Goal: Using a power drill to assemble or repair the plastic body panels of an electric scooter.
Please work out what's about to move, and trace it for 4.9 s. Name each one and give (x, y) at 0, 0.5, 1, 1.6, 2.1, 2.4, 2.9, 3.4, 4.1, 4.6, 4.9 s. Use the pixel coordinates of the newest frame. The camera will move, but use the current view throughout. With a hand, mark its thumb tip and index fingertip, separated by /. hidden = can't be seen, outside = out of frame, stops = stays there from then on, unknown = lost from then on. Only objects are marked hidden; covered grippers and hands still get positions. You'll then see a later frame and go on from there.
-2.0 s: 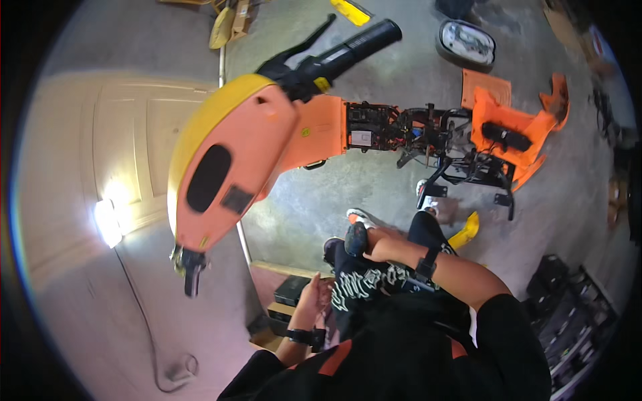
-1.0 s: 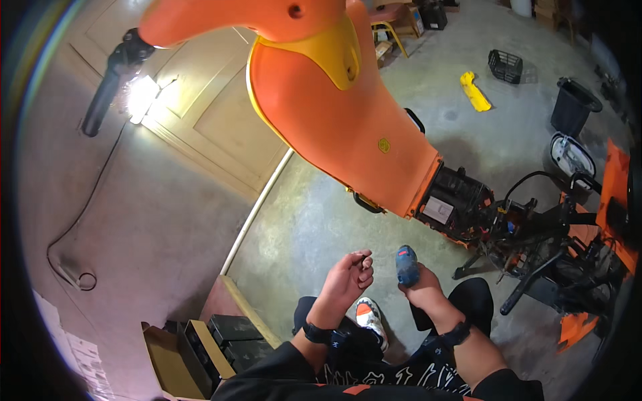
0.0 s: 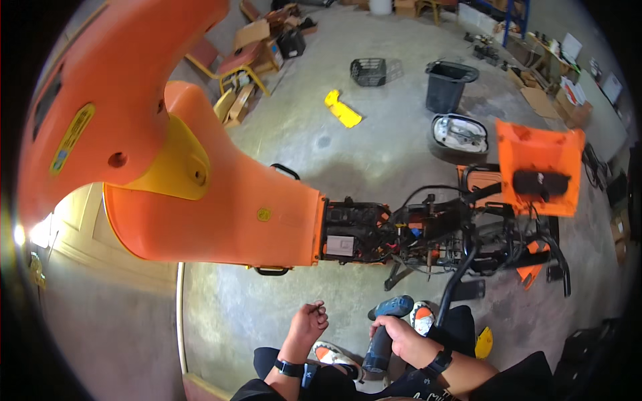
blue cordless power drill: (387, 321) (377, 335) (374, 361) (343, 363) (311, 304) (294, 325) (296, 328) (298, 336) (300, 327) stops
small black screw: (318, 306) (325, 335) (280, 355) (230, 328) (174, 244) (139, 147) (135, 134) (133, 129) stops
left hand: (315, 305)/(321, 304) (320, 335)/(326, 334) (276, 353)/(280, 356) (224, 326)/(235, 319) (174, 178)/(165, 165) (147, 156)/(145, 152) (144, 140)/(140, 138) (141, 135)/(136, 132) (140, 130)/(141, 130) stops
right hand: (374, 322)/(374, 325) (362, 339)/(362, 338) (363, 366)/(361, 365) (340, 376)/(326, 357) (297, 313)/(298, 314) (281, 332)/(281, 331) (285, 337)/(288, 340) (283, 344)/(289, 351) (287, 337)/(289, 342) (288, 337)/(291, 342) (292, 340)/(295, 344)

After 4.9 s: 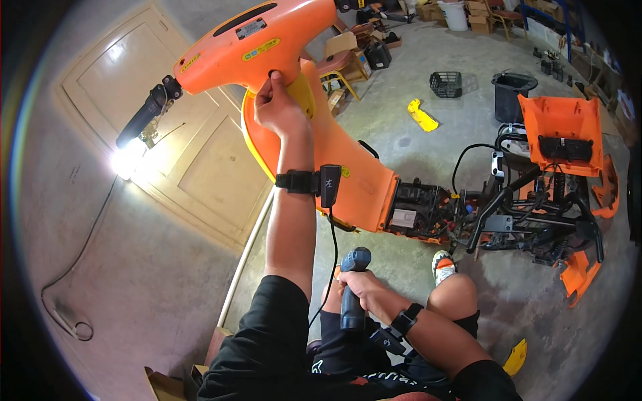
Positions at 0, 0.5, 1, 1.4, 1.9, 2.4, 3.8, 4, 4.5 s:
blue cordless power drill: (354, 272) (356, 273) (357, 273) (362, 265) (371, 155) (339, 116) (321, 109) (325, 109) (327, 110)
small black screw: (272, 73) hidden hidden hidden hidden (286, 73) hidden hidden hidden
left hand: (274, 74)/(277, 79) (272, 74)/(261, 85) (277, 72)/(271, 84) (279, 72)/(284, 86) (285, 71)/(286, 73) (277, 78)/(280, 79) (286, 79)/(286, 80) stops
right hand: (340, 278)/(340, 285) (343, 280)/(343, 283) (342, 280)/(343, 284) (347, 270)/(348, 270) (350, 180)/(348, 168) (321, 142)/(317, 124) (308, 131)/(308, 121) (310, 132)/(311, 120) (313, 133)/(311, 121)

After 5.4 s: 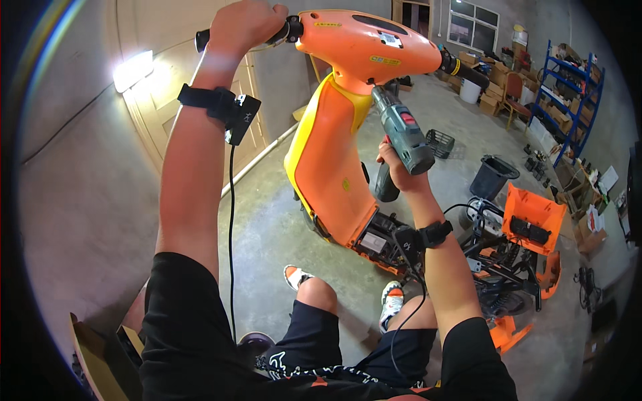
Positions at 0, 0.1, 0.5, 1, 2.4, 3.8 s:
blue cordless power drill: (401, 135) (402, 134) (406, 133) (399, 135) (394, 132) (386, 130)
left hand: (281, 15)/(263, 19) (271, 13)/(261, 16) (270, 24)/(263, 24) (264, 16)/(264, 13) (259, 17)/(263, 13) (277, 13)/(256, 27)
right hand: (381, 147)/(382, 145) (384, 145)/(386, 143) (386, 143)/(388, 138) (379, 145)/(381, 139) (373, 139)/(375, 131) (368, 139)/(372, 133)

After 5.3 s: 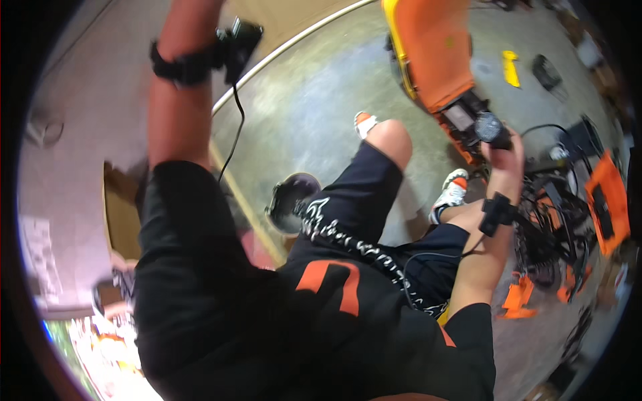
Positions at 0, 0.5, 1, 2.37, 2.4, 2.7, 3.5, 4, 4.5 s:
blue cordless power drill: (492, 132) (533, 152) (534, 169) (513, 215) (513, 215) (509, 214) (480, 192) (460, 179) (426, 178)
left hand: outside (285, 207)/(288, 210) (302, 255)/(303, 258) (305, 258)/(302, 256) (306, 258)/(303, 256) (287, 240)/(300, 242) (279, 234)/(287, 238) (271, 235)/(277, 238) (276, 214)/(276, 217)
right hand: (501, 133)/(498, 123) (532, 152)/(526, 147) (538, 170)/(533, 167) (513, 193)/(506, 196) (514, 193)/(506, 196) (511, 194)/(506, 194) (479, 180)/(471, 179) (450, 169)/(448, 170) (415, 168)/(411, 169)

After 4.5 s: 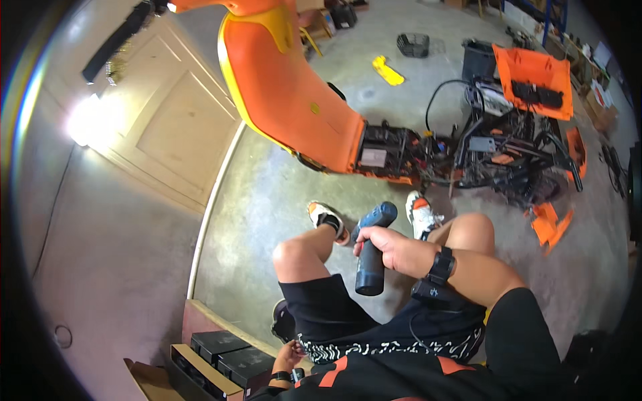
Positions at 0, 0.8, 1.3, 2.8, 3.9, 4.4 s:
blue cordless power drill: (373, 236) (432, 207) (499, 205) hidden (455, 228) (411, 198)
yellow helmet holding screws: (284, 321) (284, 321) (284, 321) (263, 321) stops
left hand: (294, 340)/(296, 342) (298, 354)/(298, 349) (305, 346)/(305, 337) (281, 356)/(288, 353) (329, 345)/(329, 348) (314, 341)/(317, 346)
right hand: (357, 237)/(356, 239) (399, 215)/(397, 219) (464, 203)/(460, 210) (472, 222)/(469, 228) (430, 233)/(430, 235) (400, 209)/(404, 208)

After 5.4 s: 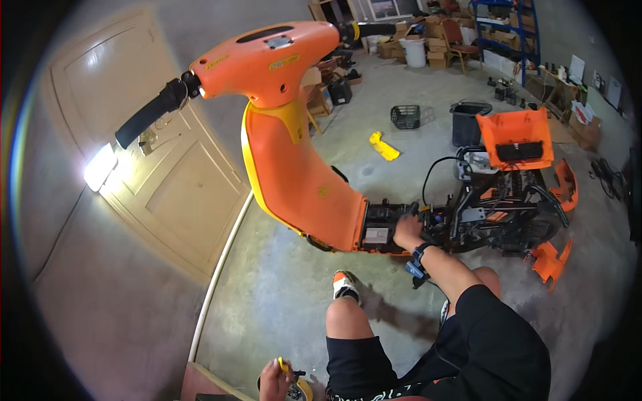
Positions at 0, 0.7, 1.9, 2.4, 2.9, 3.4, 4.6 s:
blue cordless power drill: (411, 215) (417, 230) stops
small yellow plastic part: (284, 366) (377, 245) (371, 251) (371, 254) (370, 253) (371, 252) (368, 241)
left hand: (277, 361)/(285, 363) (368, 240)/(380, 240) (367, 251)/(374, 248) (363, 251)/(373, 248) (361, 251)/(371, 249) (363, 249)/(370, 249) (364, 245)/(367, 236)
right hand: (400, 228)/(403, 224) (383, 260)/(393, 248) (380, 258)/(378, 251) (379, 259)/(377, 253) (377, 262)/(377, 255) (378, 260)/(378, 255) (381, 250)/(380, 243)

